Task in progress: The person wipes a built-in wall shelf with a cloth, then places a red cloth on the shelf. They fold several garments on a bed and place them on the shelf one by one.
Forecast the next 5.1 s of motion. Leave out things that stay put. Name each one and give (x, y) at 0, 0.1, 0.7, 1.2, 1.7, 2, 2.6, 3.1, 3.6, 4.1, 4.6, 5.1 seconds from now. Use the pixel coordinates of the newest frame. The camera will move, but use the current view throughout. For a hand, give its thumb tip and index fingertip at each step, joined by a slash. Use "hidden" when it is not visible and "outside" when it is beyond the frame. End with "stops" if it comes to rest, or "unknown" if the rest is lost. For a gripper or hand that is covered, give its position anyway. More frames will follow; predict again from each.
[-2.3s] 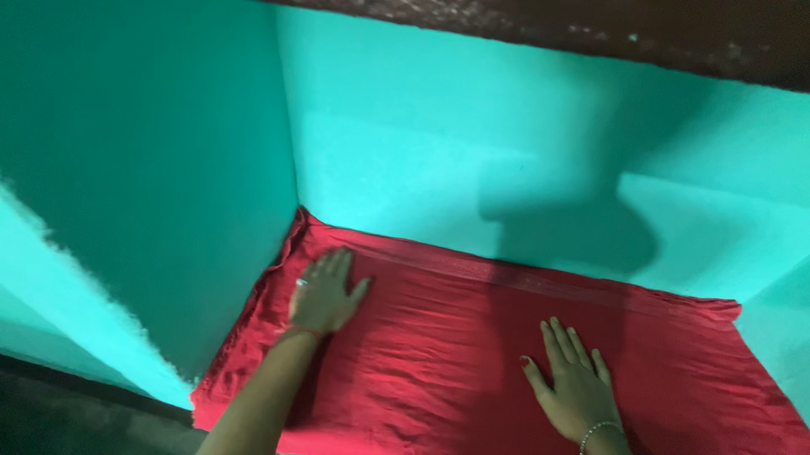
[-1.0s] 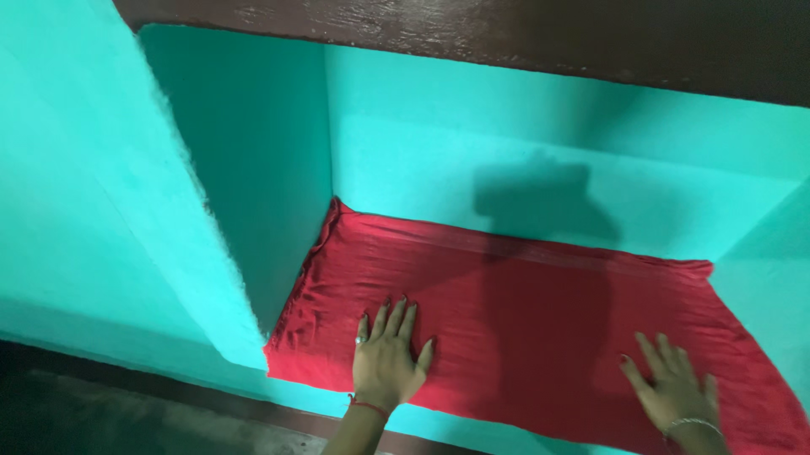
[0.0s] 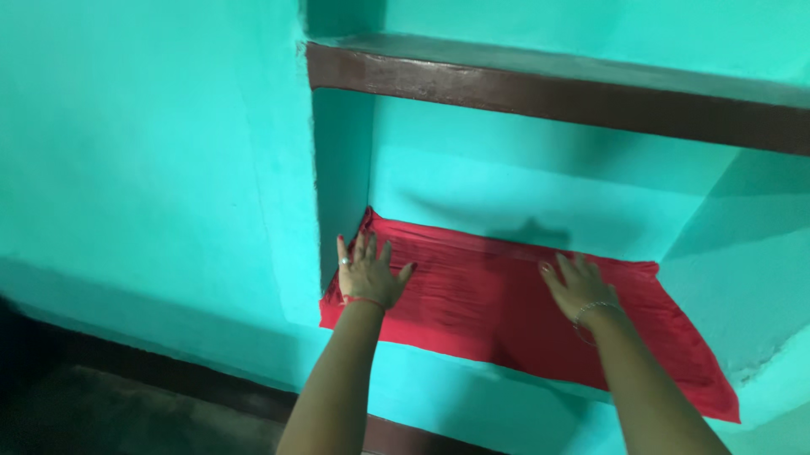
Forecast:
left hand: (410, 265)/(386, 239) (405, 259)/(377, 233) (367, 328)/(314, 305) outside unknown
right hand: (544, 270)/(563, 254) (524, 251)/(541, 230) (491, 266)/(493, 232) (219, 413)/(232, 333) unknown

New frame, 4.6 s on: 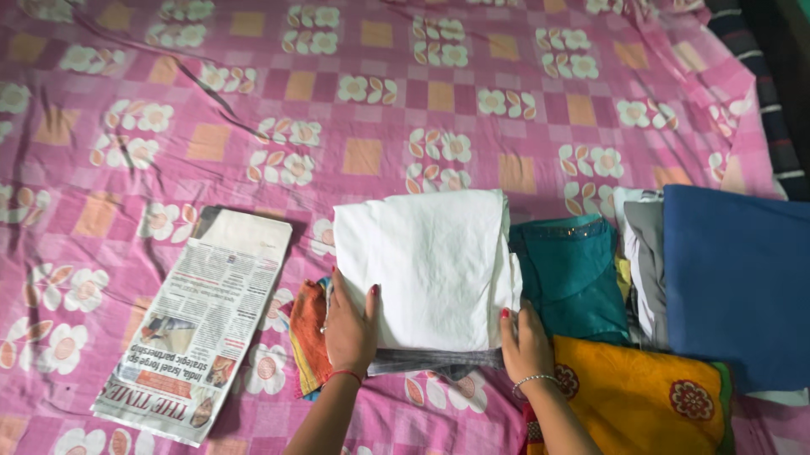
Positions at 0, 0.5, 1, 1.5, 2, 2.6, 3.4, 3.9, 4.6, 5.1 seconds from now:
folded blue garment: (747, 284) (747, 284) (747, 284) (764, 282) (777, 282) (802, 283) outside (773, 311) outside outside
left hand: (376, 288)/(332, 271) (383, 292)/(347, 268) (606, 319)/(593, 283) (719, 317)/(674, 286) (731, 327)/(685, 276) (736, 261)/(710, 249) (775, 266)/(782, 267) (717, 298)/(701, 294) (780, 340)/(756, 293) outside
right hand: (507, 315)/(517, 302) (527, 318)/(537, 293) (777, 343)/(807, 320) (792, 328)/outside (800, 324)/outside outside outside outside outside unknown

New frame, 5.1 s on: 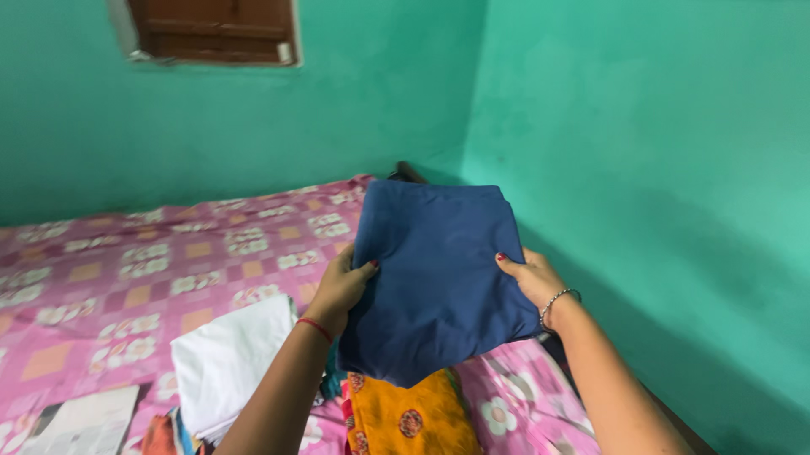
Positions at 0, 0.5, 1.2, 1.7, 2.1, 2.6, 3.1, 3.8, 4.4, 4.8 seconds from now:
folded blue garment: (437, 278) (580, 364) outside outside outside outside outside outside outside outside
left hand: (376, 263)/(376, 244) (495, 321)/(499, 298) outside outside outside outside outside outside outside outside
right hand: (498, 255)/(491, 253) (676, 353)/(659, 341) outside outside outside outside outside outside outside outside

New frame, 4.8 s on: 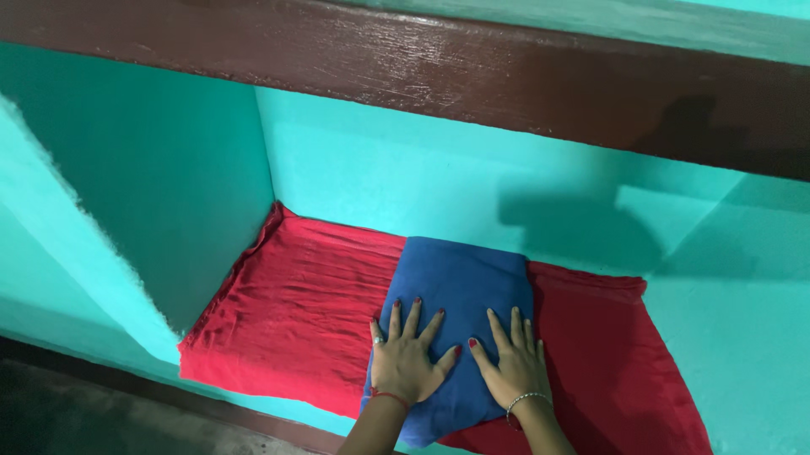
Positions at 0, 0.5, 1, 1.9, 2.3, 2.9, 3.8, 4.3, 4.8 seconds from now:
left hand: (458, 351)/(438, 308) (443, 352)/(426, 315) (366, 342)/(342, 294) unknown
right hand: (471, 343)/(492, 309) (467, 333)/(484, 305) (421, 305)/(441, 280) outside unknown

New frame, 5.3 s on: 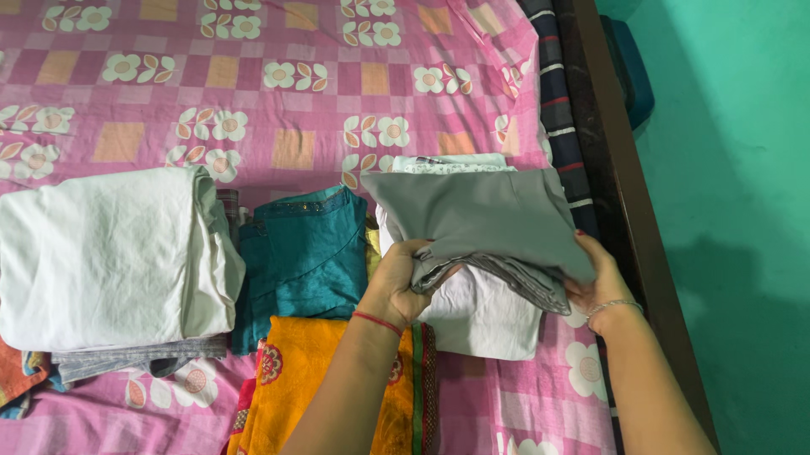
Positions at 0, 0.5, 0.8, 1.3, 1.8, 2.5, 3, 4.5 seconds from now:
folded grey trousers: (478, 230) (476, 257) (476, 264) (553, 298) outside hidden hidden hidden
left hand: (430, 241)/(449, 239) (419, 266)/(418, 254) (422, 260)/(414, 229) (443, 275)/(441, 220) outside/(668, 374) unknown
right hand: (584, 240)/(578, 245) (541, 262)/(549, 272) (532, 272)/(534, 263) (658, 316)/(645, 290) unknown

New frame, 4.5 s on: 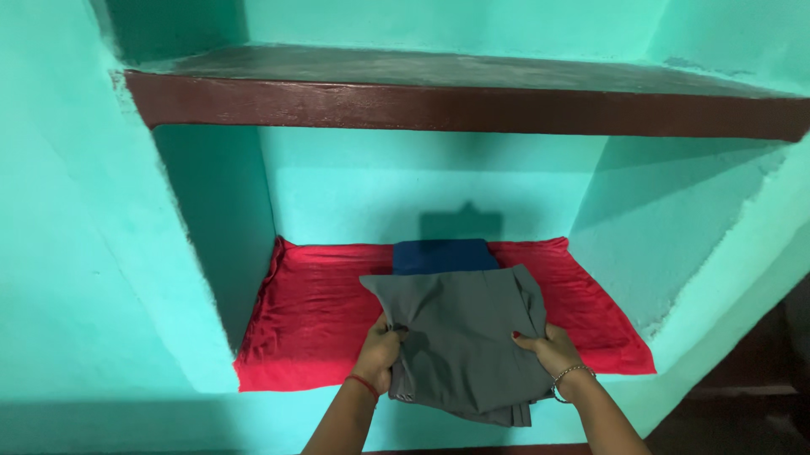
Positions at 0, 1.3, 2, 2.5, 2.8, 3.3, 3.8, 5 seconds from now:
folded grey trousers: (466, 341) (419, 295) (418, 294) (418, 294) (418, 294) (418, 294) (418, 294) hidden
left hand: (403, 330)/(406, 306) (384, 300)/(360, 269) (418, 310)/(402, 289) (411, 298)/(391, 276) (397, 258)/(365, 231) (239, 346)/(156, 303) unknown
right hand: (515, 336)/(518, 332) (464, 311)/(489, 271) (422, 316)/(429, 292) (431, 298)/(446, 269) (421, 253)/(433, 224) (286, 309)/(292, 247) unknown

